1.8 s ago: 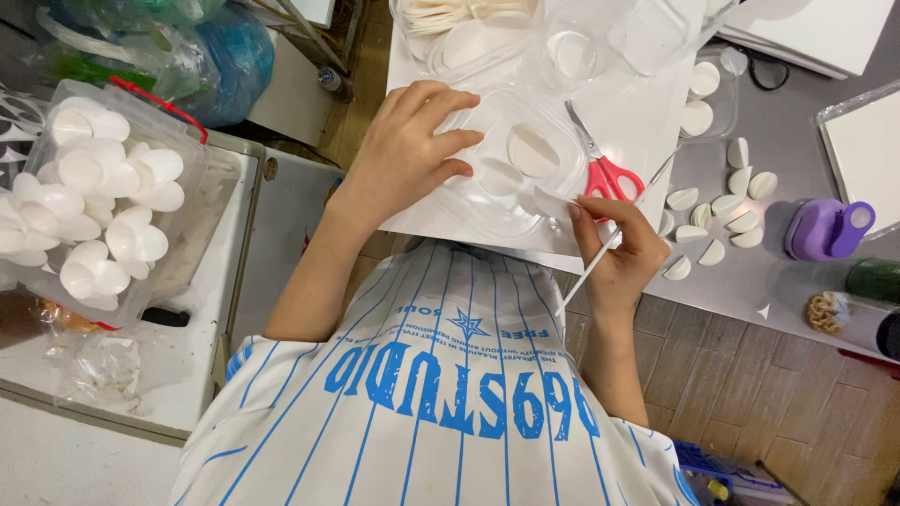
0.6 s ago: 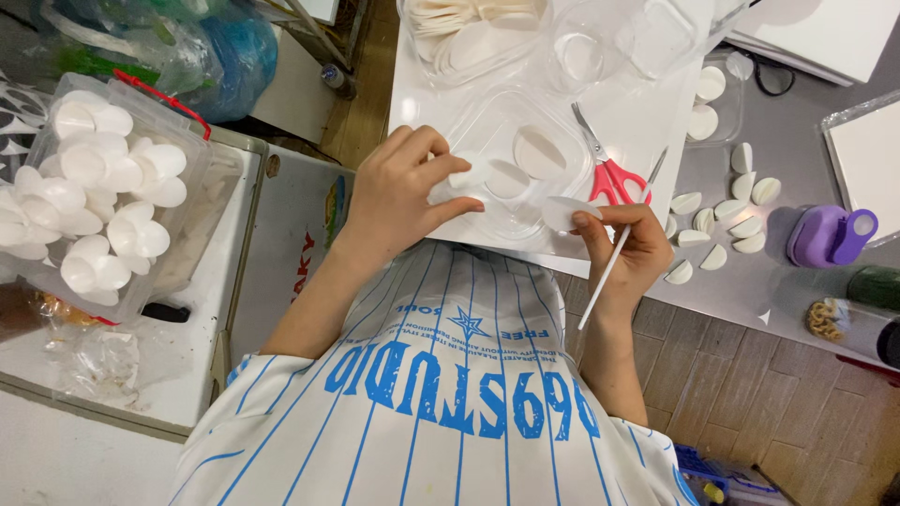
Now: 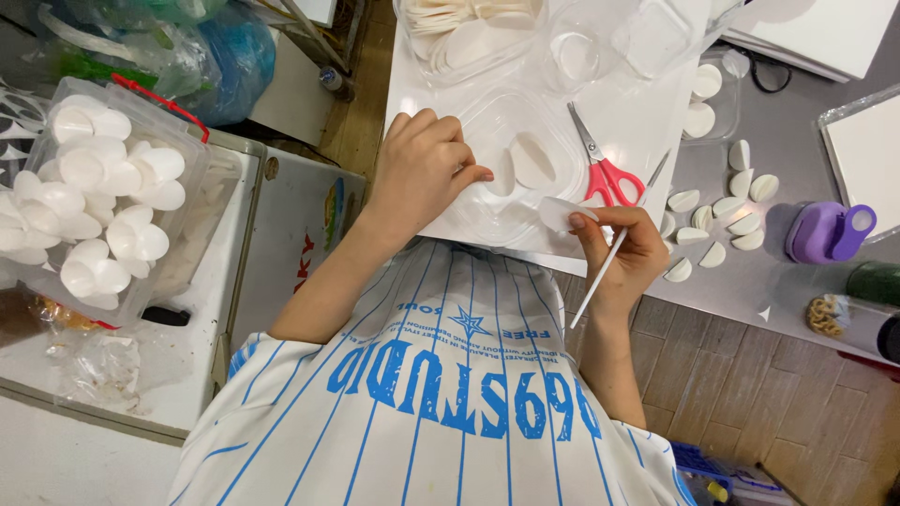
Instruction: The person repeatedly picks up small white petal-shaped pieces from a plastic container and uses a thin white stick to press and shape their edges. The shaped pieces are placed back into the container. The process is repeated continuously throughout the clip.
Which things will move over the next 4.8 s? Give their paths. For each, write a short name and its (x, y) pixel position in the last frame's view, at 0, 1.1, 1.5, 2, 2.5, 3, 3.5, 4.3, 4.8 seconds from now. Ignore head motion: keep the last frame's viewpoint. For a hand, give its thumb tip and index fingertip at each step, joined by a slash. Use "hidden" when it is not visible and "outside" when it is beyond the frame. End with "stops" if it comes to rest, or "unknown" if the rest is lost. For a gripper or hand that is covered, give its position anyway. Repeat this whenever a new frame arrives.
thin white brush: (620, 239) (614, 239) (614, 240) (614, 240) (613, 240) (612, 240) (610, 239) (593, 208) (606, 222)
folded white petal cluster: (564, 215) (559, 216) (558, 216) (558, 216) (558, 216) (557, 217) (556, 216) (542, 202) (558, 206)
left hand: (491, 182)/(467, 171) (493, 181)/(474, 172) (487, 178)/(481, 171) (489, 179)/(483, 172) (490, 172)/(484, 173) (494, 174)/(485, 174) (494, 172)/(485, 173) (497, 178)/(487, 172) (498, 185)/(497, 173)
right hand: (577, 213)/(590, 215) (571, 215)/(584, 215) (570, 215)/(583, 217) (569, 215)/(583, 215) (571, 215)/(583, 215) (569, 216)/(582, 216) (569, 215)/(580, 215) (545, 199)/(558, 194) (567, 201)/(578, 201)

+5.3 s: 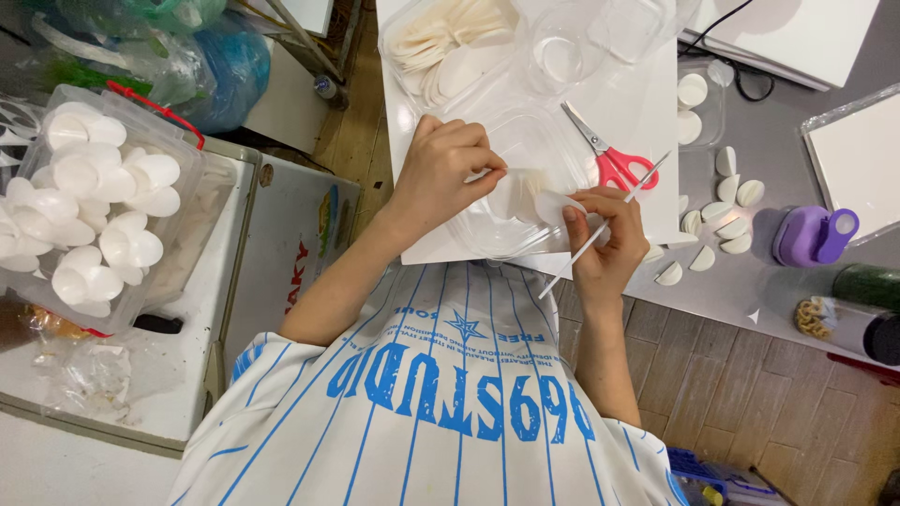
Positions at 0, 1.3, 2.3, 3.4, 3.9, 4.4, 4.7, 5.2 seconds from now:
thin white brush: (603, 226) (584, 242) (585, 248) (596, 247) (604, 249) (605, 230) (601, 228) (594, 233)
folded white petal cluster: (557, 208) (530, 229) (531, 218) (547, 212) (556, 211) (548, 206) (546, 194) (541, 195)
left hand: (503, 176)/(496, 176) (506, 241)/(505, 218) (521, 228)/(519, 217) (456, 96)/(449, 81) (463, 110)/(449, 101) (521, 196)/(526, 177) (530, 185)/(536, 152) (529, 186)/(563, 154)
right hand: (568, 204)/(579, 204) (542, 227)/(537, 219) (527, 236)/(543, 219) (558, 223)/(568, 219) (568, 218)/(577, 214) (561, 208)/(574, 197) (557, 212)/(575, 189) (561, 214)/(565, 198)

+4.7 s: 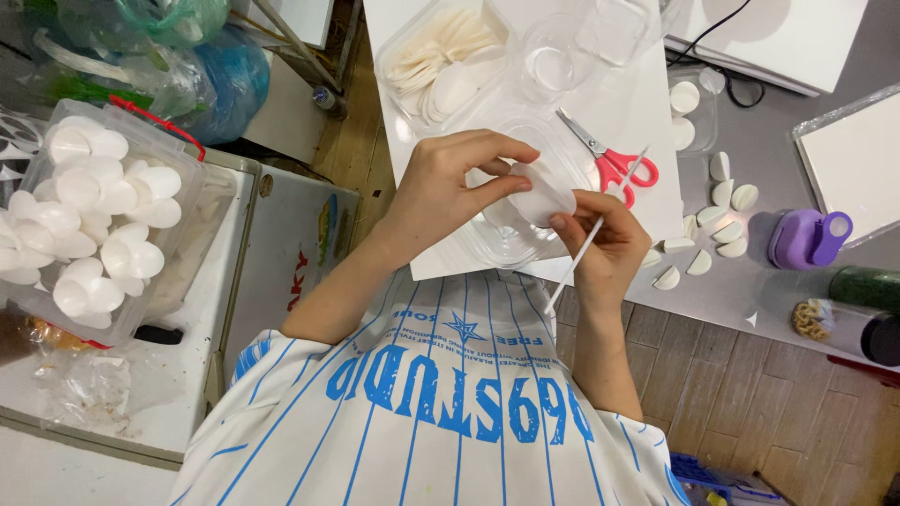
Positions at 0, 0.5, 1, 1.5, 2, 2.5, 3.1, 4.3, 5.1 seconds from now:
thin white brush: (596, 229) (590, 234) (578, 242) (563, 240) (579, 238) (594, 258) (603, 262) (614, 260) (730, 270)
folded white petal cluster: (541, 195) (536, 197) (535, 200) (535, 209) (530, 213) (538, 257) (540, 245) (555, 241) (504, 231)
left hand: (526, 187)/(530, 154) (525, 188)/(557, 156) (533, 196)/(558, 151) (539, 200)/(562, 166) (530, 199)/(554, 188) (515, 238)/(531, 214) (531, 246)/(526, 241) (542, 270)/(535, 224) (474, 235)/(500, 213)
right hand: (553, 213)/(570, 191) (557, 215)/(560, 200) (553, 212)/(549, 200) (542, 210)/(543, 180) (538, 219)/(545, 207) (579, 266)/(558, 252) (552, 251)/(564, 242) (575, 238)/(568, 217) (707, 184)/(687, 124)

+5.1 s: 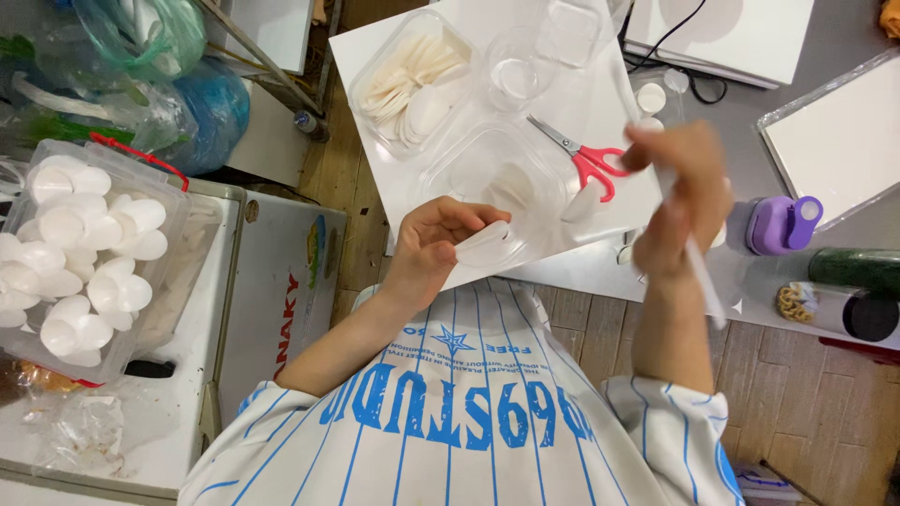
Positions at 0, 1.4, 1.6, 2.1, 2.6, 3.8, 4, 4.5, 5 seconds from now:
thin white brush: (699, 267) (654, 305) (680, 328) (698, 177) (628, 274) (642, 285) (613, 269) (577, 248) (598, 13)
folded white petal cluster: (482, 245) (494, 269) (496, 265) (495, 253) (513, 256) (543, 270) (527, 258) (525, 249) (487, 234)
folded white petal: (581, 204) (581, 204) (581, 204) (581, 204) (615, 247) (554, 258) (537, 252) hidden hidden
left hand: (452, 252)/(478, 227) (449, 252)/(491, 250) (450, 248)/(492, 246) (448, 240)/(493, 233) (474, 243)/(513, 239) (523, 270)/(535, 251) (519, 260)/(521, 246) (512, 253)/(518, 242) (478, 235)/(487, 203)
right hand: (667, 187)/(646, 130) (566, 319)/(557, 277) (572, 320)/(575, 277) (631, 201)/(642, 185) (594, 262)/(595, 255) (555, 265)/(568, 260) (537, 260)/(550, 249) (527, 256)/(534, 236) outside

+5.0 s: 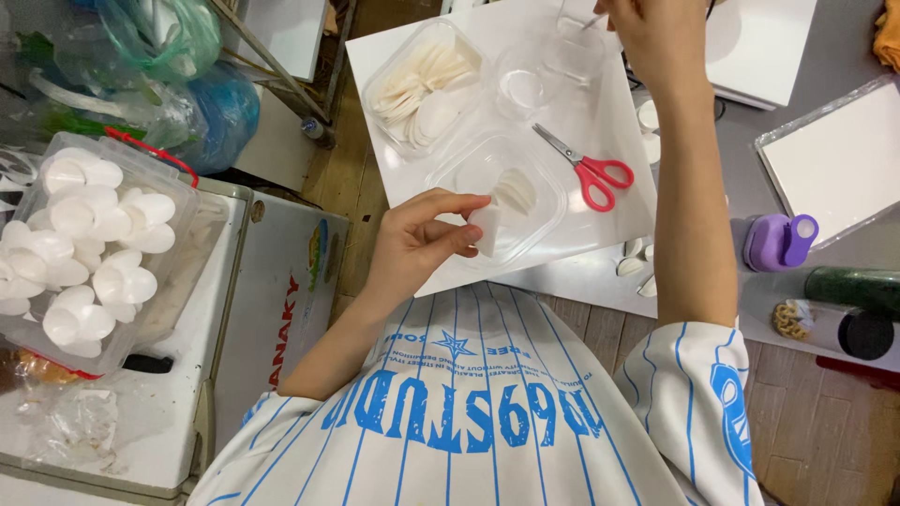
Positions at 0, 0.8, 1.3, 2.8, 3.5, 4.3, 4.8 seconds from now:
thin white brush: (593, 20) (623, 263) (574, 247) (625, 240) (594, 237) (584, 235) (582, 241)
folded white petal cluster: (484, 229) (488, 247) (503, 264) (584, 228) (538, 232) (512, 222) (509, 250)
left hand: (475, 230)/(484, 199) (476, 238)/(494, 213) (495, 259)/(507, 232) (455, 153)/(432, 125) (478, 188)/(460, 197) (497, 230)/(481, 234) (501, 244)/(487, 209)
right hand: outside/(604, 1) (582, 253)/(580, 240) (533, 269)/(537, 239) (599, 226)/(608, 224) (551, 231)/(568, 223) (533, 215)/(551, 215) (523, 245)/(549, 243)

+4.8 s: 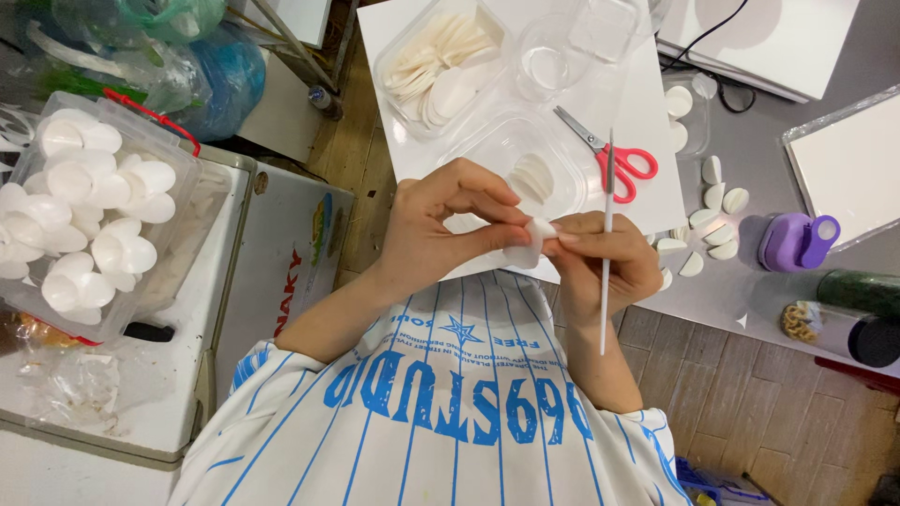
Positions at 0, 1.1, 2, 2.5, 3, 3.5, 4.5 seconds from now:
thin white brush: (607, 239) (596, 240) (609, 255) (601, 255) (607, 257) (607, 250) (735, 308)
folded white petal cluster: (530, 242) (538, 250) (543, 246) (535, 246) (530, 242) (519, 238) (716, 285)
left hand: (524, 236)/(512, 198) (526, 227)/(540, 216) (528, 291)/(549, 215) (524, 303)/(547, 223) (534, 270)/(549, 221) (536, 272)/(549, 204) (558, 349)/(590, 308)
right hand: (544, 238)/(572, 238) (549, 242)/(561, 234) (554, 268)/(586, 250) (557, 265)/(581, 249) (556, 267)/(583, 246) (585, 280)/(587, 245) (772, 272)/(756, 287)

